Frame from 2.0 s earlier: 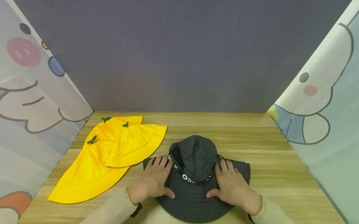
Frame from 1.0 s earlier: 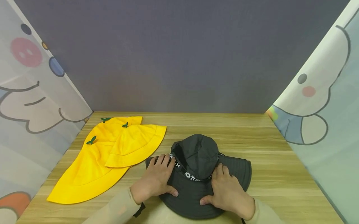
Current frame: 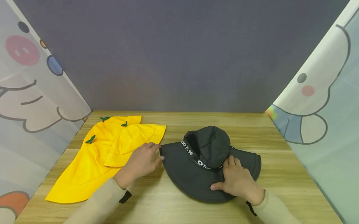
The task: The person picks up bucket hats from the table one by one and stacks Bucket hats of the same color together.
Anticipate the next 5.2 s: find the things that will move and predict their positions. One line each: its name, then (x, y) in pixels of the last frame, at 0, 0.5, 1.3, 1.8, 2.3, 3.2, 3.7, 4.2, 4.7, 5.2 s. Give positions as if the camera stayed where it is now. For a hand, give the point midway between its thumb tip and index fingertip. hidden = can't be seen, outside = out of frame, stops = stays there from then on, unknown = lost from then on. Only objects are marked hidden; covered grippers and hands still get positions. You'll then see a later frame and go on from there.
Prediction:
black bucket hat with lettered band: (209, 164) (221, 152) (235, 140) (240, 136) (243, 133) stops
yellow bucket hat with green sprout: (134, 141) (134, 141) (134, 144) (134, 144) (134, 144) (138, 143) (141, 144) (144, 146) (147, 148) (153, 146)
left hand: (159, 155) (134, 148) (116, 149) (114, 152) (114, 151) (117, 150) (119, 150) (121, 150) (122, 150) (130, 145)
right hand: (219, 177) (230, 163) (244, 152) (249, 145) (251, 144) (218, 135) (190, 135) (172, 138) (166, 142) (173, 143)

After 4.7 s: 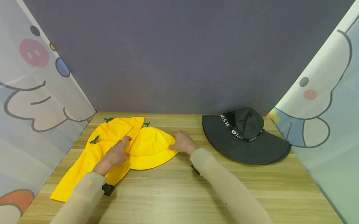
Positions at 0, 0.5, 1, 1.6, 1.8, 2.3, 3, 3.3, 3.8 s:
yellow bucket hat with green sprout: (150, 147) (156, 146) (168, 148) (182, 154) (184, 156) (189, 164) stops
left hand: (125, 150) (133, 145) (145, 145) (158, 150) (161, 152) (167, 160) (167, 164) (166, 165) (163, 166)
right hand: (168, 144) (176, 145) (188, 149) (204, 154) (208, 157) (213, 168) (212, 174) (206, 182) (207, 181)

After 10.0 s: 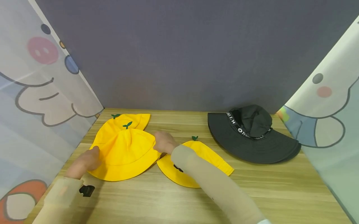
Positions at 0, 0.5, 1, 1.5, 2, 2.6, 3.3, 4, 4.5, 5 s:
yellow bucket hat with green sprout: (126, 154) (133, 149) (144, 148) (160, 144) (174, 145) (188, 151) (194, 159) stops
right hand: (152, 146) (160, 145) (172, 142) (189, 139) (204, 143) (219, 153) (224, 162) (222, 160) (224, 160) (223, 165)

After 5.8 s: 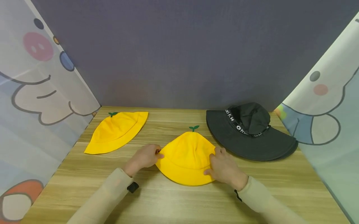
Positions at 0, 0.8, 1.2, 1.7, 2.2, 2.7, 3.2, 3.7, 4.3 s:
yellow bucket hat with green sprout: (116, 131) (116, 131) (116, 131) (118, 131) (121, 132) (137, 131) (148, 133) stops
left hand: (160, 158) (127, 133) (104, 128) (93, 141) (98, 141) (115, 137) (128, 137) stops
right hand: (209, 172) (210, 172) (209, 173) (209, 173) (209, 173) (210, 173) (210, 171) (201, 147) (175, 120)

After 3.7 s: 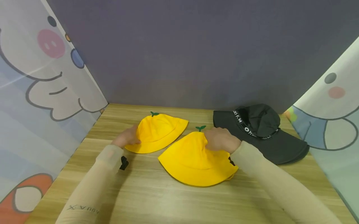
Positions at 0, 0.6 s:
right hand: (207, 147) (182, 120)

